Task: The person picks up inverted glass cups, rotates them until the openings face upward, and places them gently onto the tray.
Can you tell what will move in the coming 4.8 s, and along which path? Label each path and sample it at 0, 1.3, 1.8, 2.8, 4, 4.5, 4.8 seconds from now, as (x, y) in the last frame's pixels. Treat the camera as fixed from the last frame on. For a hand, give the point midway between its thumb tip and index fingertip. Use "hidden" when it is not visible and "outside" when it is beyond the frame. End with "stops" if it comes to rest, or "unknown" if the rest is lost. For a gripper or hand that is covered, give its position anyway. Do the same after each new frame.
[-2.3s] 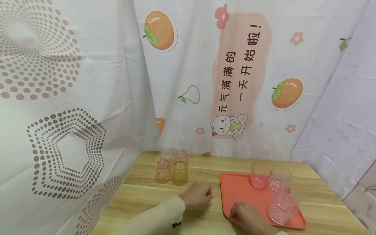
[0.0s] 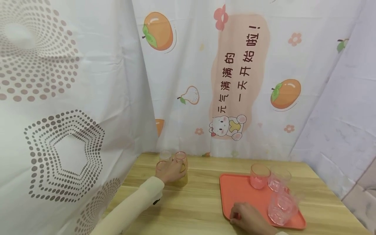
yellow glass cup: (181, 176) (186, 180) (191, 183) (205, 191) (218, 194) (227, 190) (234, 189)
left hand: (182, 167) (188, 175) (191, 178) (201, 185) (206, 196) (212, 210) (215, 215)
right hand: (230, 225) (231, 225) (230, 225) (222, 209) (226, 199) (234, 198) (239, 199)

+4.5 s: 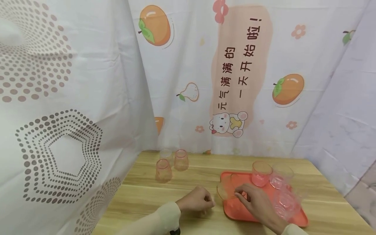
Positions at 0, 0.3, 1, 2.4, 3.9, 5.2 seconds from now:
yellow glass cup: (228, 189) (235, 188) (246, 190) (261, 188) stops
left hand: (213, 209) (216, 214) (223, 217) (222, 213) (221, 214) (213, 207)
right hand: (235, 197) (240, 198) (250, 197) (262, 195) (237, 218) (231, 224)

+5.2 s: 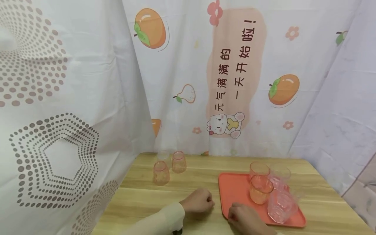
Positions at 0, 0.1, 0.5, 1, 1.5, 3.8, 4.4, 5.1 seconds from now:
pink glass cup: (161, 173) (161, 173) (161, 173) (162, 174) (162, 175) hidden (179, 185) (187, 191)
left hand: (211, 208) (207, 204) (192, 186) (170, 166) (161, 170) unknown

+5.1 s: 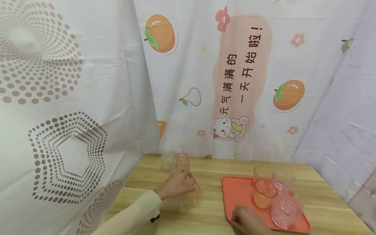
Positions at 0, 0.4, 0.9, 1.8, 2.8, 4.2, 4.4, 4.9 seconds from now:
pink glass cup: (192, 192) (197, 194) (204, 198) (214, 202) (227, 192) (239, 182) (240, 180) (242, 179)
left hand: (193, 185) (196, 187) (201, 193) (205, 202) (208, 211) (223, 220) stops
right hand: (233, 228) (232, 228) (226, 218) (225, 206) (235, 198) (243, 187) (244, 186) (245, 184)

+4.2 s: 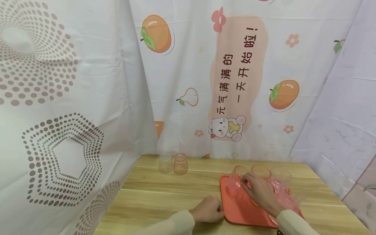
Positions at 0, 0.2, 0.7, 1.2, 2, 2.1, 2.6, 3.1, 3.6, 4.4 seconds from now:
right hand: (241, 186) (241, 184) (243, 183) (244, 183) (243, 183) (244, 182) (244, 181) (243, 182) (237, 200) (233, 223)

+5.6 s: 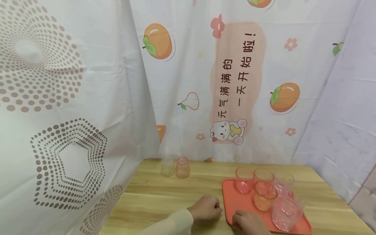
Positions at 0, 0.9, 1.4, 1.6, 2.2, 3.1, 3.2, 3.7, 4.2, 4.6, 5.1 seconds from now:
pink glass cup: (183, 168) (183, 168) (183, 168) (183, 168) (187, 169) (186, 169) (186, 169) (185, 170) (185, 174) (187, 177) (191, 179)
left hand: (218, 215) (196, 181) (190, 167) (189, 164) (188, 164) (184, 163) (184, 163) (185, 166) (181, 168) (184, 171) (192, 172)

